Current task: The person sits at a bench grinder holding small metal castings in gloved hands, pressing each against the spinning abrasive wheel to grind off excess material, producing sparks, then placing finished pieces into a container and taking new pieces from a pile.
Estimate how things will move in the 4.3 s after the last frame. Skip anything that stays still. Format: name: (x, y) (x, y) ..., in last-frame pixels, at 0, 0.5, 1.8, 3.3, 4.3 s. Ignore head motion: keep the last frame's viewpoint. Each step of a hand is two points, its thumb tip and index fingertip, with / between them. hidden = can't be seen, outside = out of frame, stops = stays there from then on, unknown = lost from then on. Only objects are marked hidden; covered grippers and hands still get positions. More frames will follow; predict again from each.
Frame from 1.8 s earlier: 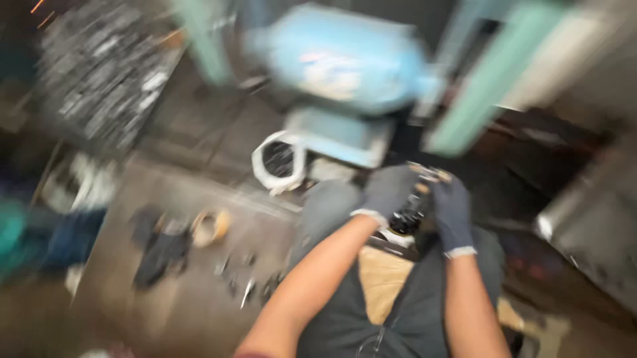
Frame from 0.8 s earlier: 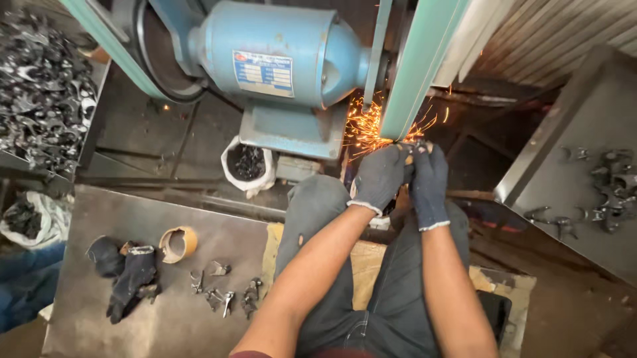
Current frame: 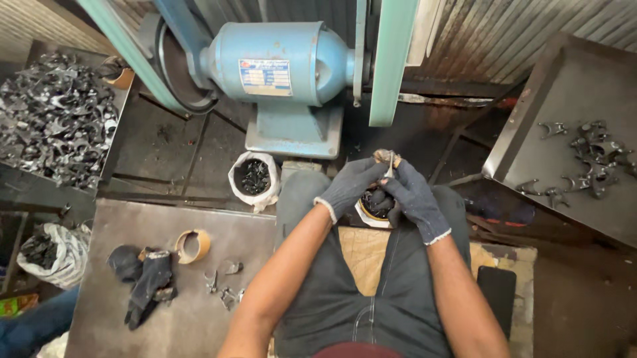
forked metal casting: (389, 167) (379, 149) (376, 145) hidden hidden
forked metal casting: (555, 196) (555, 196) (555, 196) (561, 191) (400, 182)
left hand: (382, 165)/(387, 176) (372, 151)/(375, 158) (371, 150)/(380, 153) (395, 187)/(391, 181) (392, 182)/(391, 168)
right hand: (387, 181)/(385, 154) (379, 154)/(373, 152) (375, 152)/(370, 148) (533, 184)/(572, 187) (402, 182)/(400, 177)

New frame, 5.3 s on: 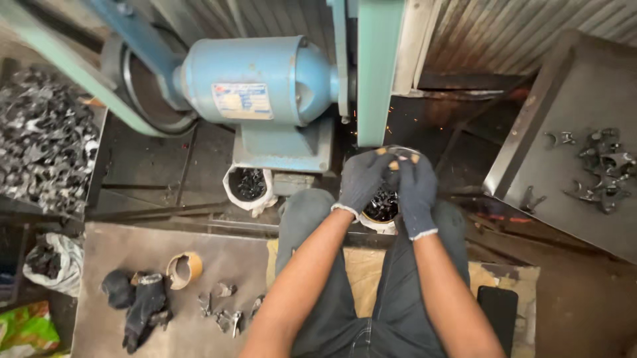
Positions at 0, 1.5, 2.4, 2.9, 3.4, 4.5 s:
forked metal casting: (400, 155) (377, 159) (366, 153) (381, 152) (382, 176) (377, 164)
left hand: (391, 155)/(386, 161) (370, 165)/(367, 164) (364, 155)/(358, 162) (377, 157)/(374, 166) (376, 169)/(370, 169) (366, 169)/(365, 175)
right hand: (404, 160)/(403, 154) (381, 161)/(376, 160) (371, 156)/(375, 159) (390, 153)/(389, 148) (382, 182)/(393, 154) (370, 175)/(364, 159)

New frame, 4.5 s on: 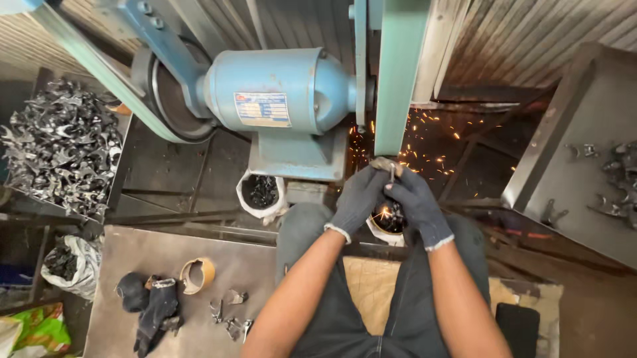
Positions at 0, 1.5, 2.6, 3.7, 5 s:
forked metal casting: (392, 174) (402, 168) (410, 176) hidden hidden
forked metal casting: (551, 214) (551, 214) (551, 214) (558, 194) (398, 166)
left hand: (381, 179)/(379, 185) (388, 179)/(383, 184) (399, 182)/(399, 189) (422, 210)/(415, 206) (391, 166)/(388, 176)
right hand: (385, 185)/(379, 169) (395, 186)/(400, 160) (413, 179)/(415, 164) (539, 197)/(578, 187) (406, 171)/(406, 166)

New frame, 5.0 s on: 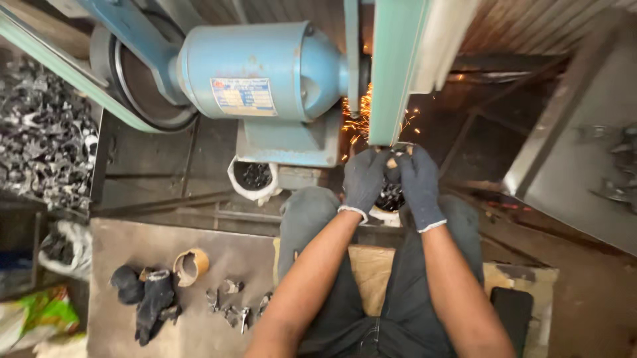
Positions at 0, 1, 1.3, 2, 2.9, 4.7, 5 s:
forked metal casting: (394, 151) (418, 158) (393, 169) (388, 152) (375, 152) (383, 165) (380, 149)
left hand: (387, 150)/(384, 159) (405, 159)/(397, 155) (386, 163)/(381, 161) (381, 150)/(377, 160) (371, 153)/(368, 154) (383, 157)/(393, 156) (380, 150)/(380, 153)
right hand: (402, 154)/(403, 148) (419, 158)/(420, 151) (397, 169)/(402, 167) (392, 158)/(387, 160) (386, 154)/(385, 154) (386, 176)/(378, 160) (377, 151)/(380, 165)

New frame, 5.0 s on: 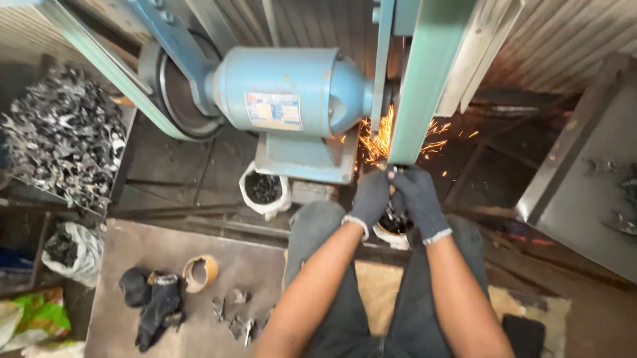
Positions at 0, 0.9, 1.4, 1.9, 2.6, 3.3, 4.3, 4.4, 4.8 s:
forked metal casting: (395, 171) (399, 179) (394, 169) (411, 179) (403, 171) hidden hidden hidden hidden
forked metal casting: hidden hidden hidden hidden hidden (586, 206) (383, 166) (378, 167) (427, 175)
forked metal casting: hidden hidden hidden hidden hidden (598, 200) (581, 200) stops
left hand: (394, 172)/(394, 175) (395, 174)/(391, 176) (392, 175)/(395, 173) (404, 187)/(398, 192) (402, 186)/(401, 176) (427, 228)/(420, 216) (379, 167)/(369, 178) (374, 168)/(367, 178) (415, 174)/(413, 175)
right hand: (391, 173)/(393, 187) (395, 195)/(391, 170) (393, 178)/(384, 166) (412, 188)/(414, 170) (440, 171)/(442, 160) (552, 202)/(579, 199) (388, 172)/(389, 172) (387, 172)/(388, 172) (429, 181)/(428, 173)

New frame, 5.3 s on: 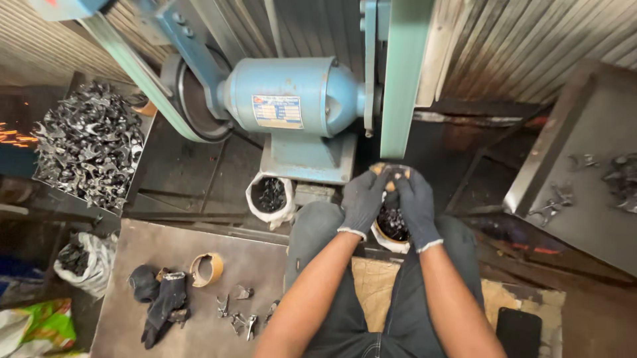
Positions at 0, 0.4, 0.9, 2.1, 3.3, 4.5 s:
forked metal casting: (392, 171) (422, 175) (400, 177) (407, 182) (399, 176) (405, 219)
left hand: (389, 173)/(385, 174) (408, 176)/(399, 183) (393, 176)/(395, 177) (395, 187)/(394, 178) (393, 178)/(386, 187) (413, 204)/(419, 198)
right hand: (400, 178)/(396, 173) (423, 179)/(421, 172) (404, 181)/(408, 179) (406, 187)/(401, 188) (409, 177)/(406, 177) (386, 219)/(379, 192)

